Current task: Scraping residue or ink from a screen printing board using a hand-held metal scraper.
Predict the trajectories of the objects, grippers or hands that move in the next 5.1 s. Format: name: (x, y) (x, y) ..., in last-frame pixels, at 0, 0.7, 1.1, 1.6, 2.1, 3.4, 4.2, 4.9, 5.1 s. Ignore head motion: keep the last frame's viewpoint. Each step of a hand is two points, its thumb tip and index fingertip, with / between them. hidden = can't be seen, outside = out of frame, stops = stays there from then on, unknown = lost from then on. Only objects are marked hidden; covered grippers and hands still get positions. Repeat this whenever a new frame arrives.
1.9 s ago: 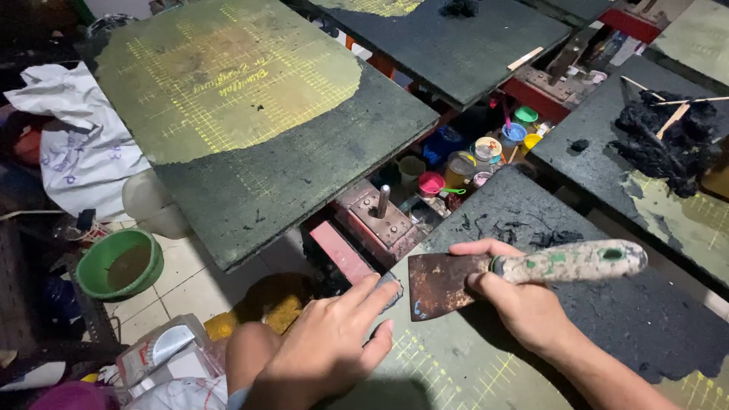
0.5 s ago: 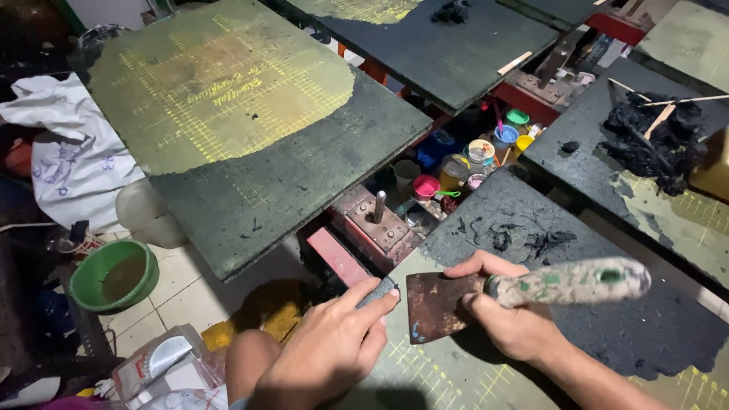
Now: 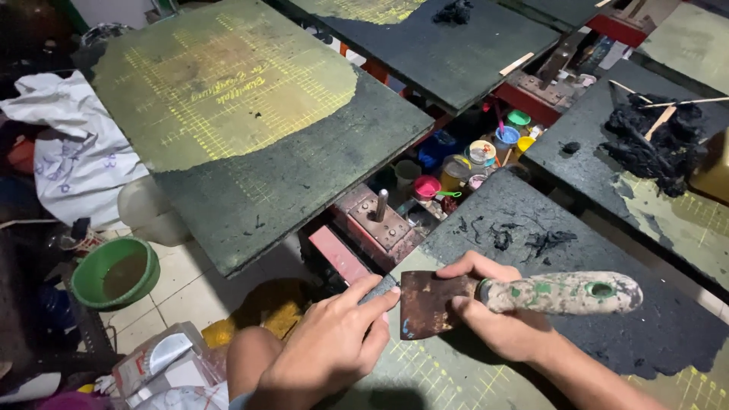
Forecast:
rusty metal scraper with paint-stained green handle: (503, 296) (502, 299) (500, 303) (522, 271) (506, 268) (511, 265) (502, 269) stops
left hand: (382, 321)/(396, 294) (382, 323)/(395, 293) (381, 323)/(393, 293) (383, 327)/(404, 287) (380, 323)/(395, 295) (379, 324)/(395, 293) (368, 329)/(388, 292) stops
right hand: (456, 295)/(444, 283) (452, 299)/(445, 284) (453, 302)/(445, 290) (495, 284)/(468, 273) (469, 271)/(452, 272) (480, 270)/(463, 274) (466, 274)/(446, 273) stops

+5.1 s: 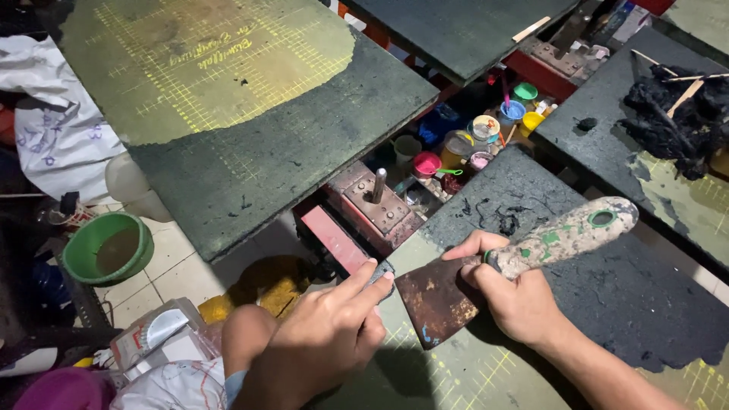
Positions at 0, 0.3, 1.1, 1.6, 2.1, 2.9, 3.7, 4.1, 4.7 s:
rusty metal scraper with paint-stained green handle: (509, 259) (510, 256) (541, 208) (506, 227) (494, 230) (497, 223) (489, 231) (487, 229) (484, 214)
left hand: (367, 320)/(389, 281) (364, 322)/(388, 284) (374, 314)/(390, 271) (368, 310)/(391, 273) (368, 312)/(388, 272) (370, 315)/(387, 275) (362, 316)/(377, 268) (362, 311)/(368, 243) (377, 307)/(383, 262)
right hand: (471, 266)/(447, 267) (473, 262)/(452, 259) (492, 215)/(474, 205) (471, 233)/(454, 235) (460, 240)/(441, 246) (462, 229)/(446, 232) (452, 232)/(434, 236) (449, 235)/(431, 235) (455, 219)/(446, 219)

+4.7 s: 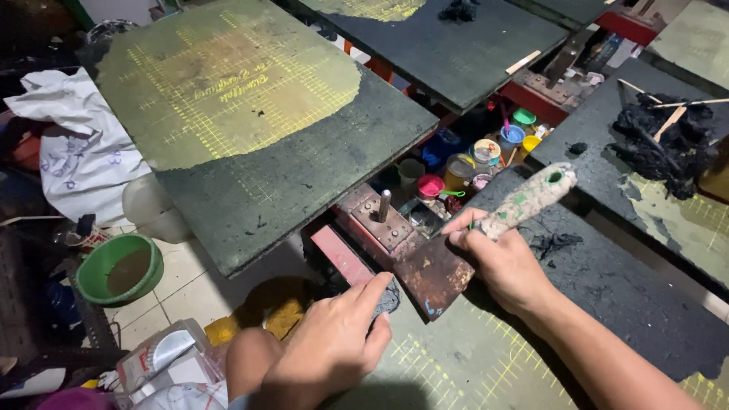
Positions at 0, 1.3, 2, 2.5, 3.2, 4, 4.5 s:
rusty metal scraper with paint-stained green handle: (483, 231) (465, 220) (474, 220) (474, 226) (476, 225) stops
left hand: (383, 319)/(389, 276) (382, 323)/(380, 284) (388, 325)/(378, 283) (387, 324)/(378, 285) (405, 325)/(381, 301) stops
right hand: (456, 236)/(447, 236) (439, 232)/(427, 236) (448, 230)/(438, 235) (446, 233)/(434, 241) (447, 233)/(438, 240) (446, 238)/(435, 244) (456, 236)/(443, 237)

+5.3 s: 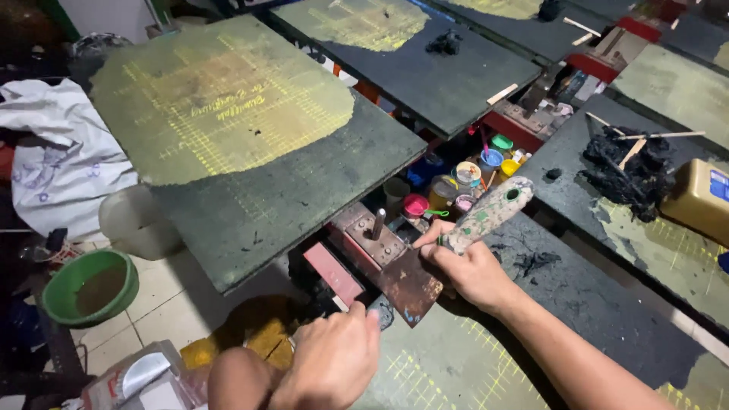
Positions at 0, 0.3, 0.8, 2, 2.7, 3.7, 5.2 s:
rusty metal scraper with paint-stained green handle: (457, 241) (453, 236) (454, 232) (452, 234) (443, 241) (484, 234) (469, 245)
left hand: (375, 313)/(363, 328) (377, 320)/(364, 329) (377, 323)/(362, 330) (376, 320)/(363, 330) (375, 321)/(363, 331) (386, 343)/(398, 304) (286, 253)/(288, 244)
right hand: (426, 247)/(418, 251) (425, 246)/(420, 253) (426, 238)/(420, 244) (423, 241)/(413, 246) (414, 247)/(410, 254) (457, 239)/(449, 242) (440, 252)/(431, 252)

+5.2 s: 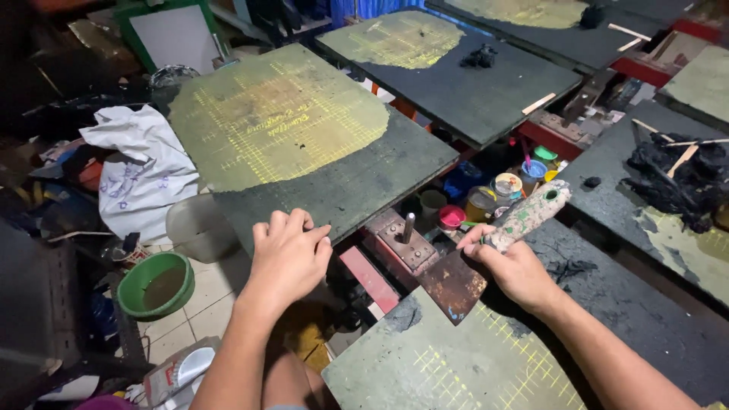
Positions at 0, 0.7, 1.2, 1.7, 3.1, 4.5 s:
rusty metal scraper with paint-stained green handle: (496, 243) (494, 241) (492, 242) (491, 244) (519, 227) (486, 242)
left hand: (324, 245)/(326, 238) (417, 335)/(412, 308) (412, 325)/(404, 329) (299, 253)/(309, 253) (442, 353)/(435, 299) (402, 326)/(403, 291)
right hand: (467, 249)/(458, 249) (472, 247)/(462, 252) (468, 248)/(460, 253) (468, 248)/(461, 255) (504, 202)/(482, 223) (489, 206)/(474, 225)

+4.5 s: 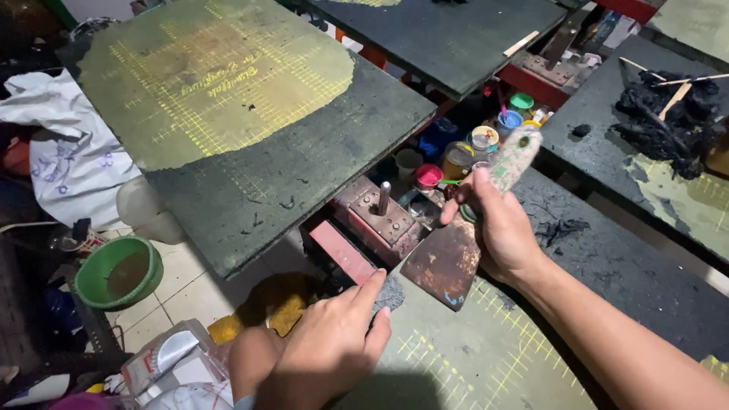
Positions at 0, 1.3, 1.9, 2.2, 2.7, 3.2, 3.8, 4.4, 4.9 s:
rusty metal scraper with paint-stained green handle: (475, 211) (479, 206) (477, 206) (472, 208) (468, 207) (477, 202) (465, 207) (488, 199) (481, 208)
left hand: (385, 314)/(384, 272) (384, 314)/(375, 268) (390, 315)/(369, 308) (390, 312)/(370, 307) (383, 302)/(373, 316) (383, 305)/(372, 313) (384, 302)/(373, 316) (380, 306)/(370, 305) (381, 307)/(374, 279)
right hand: (477, 169)/(460, 193) (470, 169)/(450, 212) (457, 183)/(458, 200) (453, 186)/(453, 199) (450, 188)/(453, 195) (452, 184)/(459, 185) (438, 192)/(442, 201) (474, 172)/(470, 174) (467, 187)/(463, 193)

